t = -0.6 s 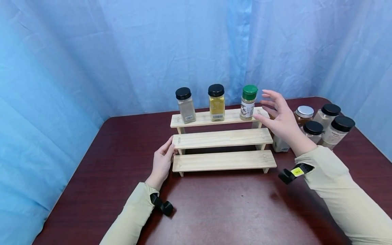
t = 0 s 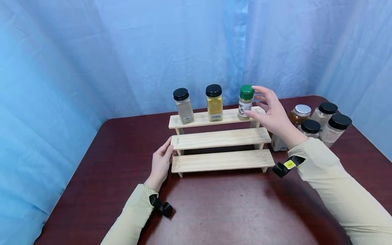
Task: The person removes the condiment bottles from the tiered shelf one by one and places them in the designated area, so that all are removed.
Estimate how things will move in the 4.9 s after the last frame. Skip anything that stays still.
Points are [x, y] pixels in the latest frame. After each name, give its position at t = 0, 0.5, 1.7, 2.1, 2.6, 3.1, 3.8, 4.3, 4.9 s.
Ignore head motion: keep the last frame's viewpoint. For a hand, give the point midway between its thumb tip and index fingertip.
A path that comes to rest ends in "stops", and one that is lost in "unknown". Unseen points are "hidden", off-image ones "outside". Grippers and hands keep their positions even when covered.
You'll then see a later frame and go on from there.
small spice bottle with green cap: [246, 103] [246, 102] [247, 102] [250, 102] [262, 110] [271, 118] [288, 140] [295, 150] [291, 157]
right hand: [251, 100] [249, 100] [251, 99] [255, 98] [267, 105] [276, 114] [293, 136] [298, 147] [294, 154]

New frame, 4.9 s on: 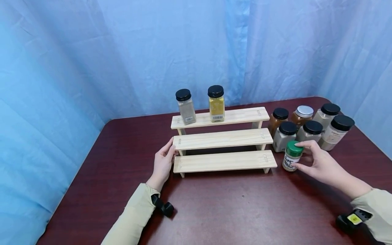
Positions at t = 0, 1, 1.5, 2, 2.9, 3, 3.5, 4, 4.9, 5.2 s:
right hand: [296, 155] [299, 156] [302, 153] [299, 130] [255, 120] [253, 119] [238, 110] [228, 103] [221, 102] [219, 101]

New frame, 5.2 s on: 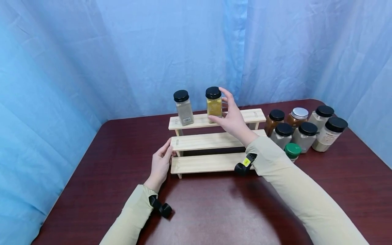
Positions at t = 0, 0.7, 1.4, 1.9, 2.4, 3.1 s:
black-lidded jar of yellow powder: [214, 105] [214, 105] [216, 108] [221, 113] [226, 122] [242, 126]
right hand: [217, 102] [215, 102] [217, 105] [223, 111] [229, 121] [245, 124]

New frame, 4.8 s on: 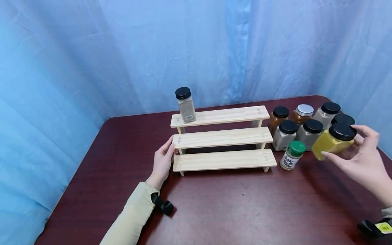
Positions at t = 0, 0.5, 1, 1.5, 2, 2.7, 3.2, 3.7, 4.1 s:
black-lidded jar of yellow powder: [333, 142] [325, 148] [320, 152] stops
right hand: [339, 140] [331, 145] [325, 148] [327, 149] [326, 149] [327, 150] [334, 135] [326, 123] [283, 125]

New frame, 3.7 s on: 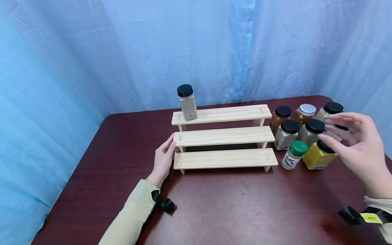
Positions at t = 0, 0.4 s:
right hand: [329, 124] [286, 124]

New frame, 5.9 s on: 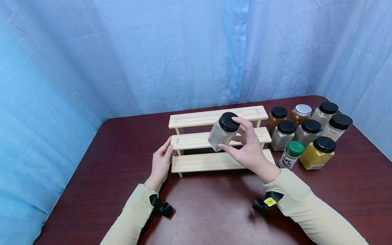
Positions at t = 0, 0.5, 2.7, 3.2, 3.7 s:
black-lidded jar of grey powder: [224, 132] [241, 133] hidden [346, 152] [348, 153]
right hand: [229, 132] [248, 132] unknown

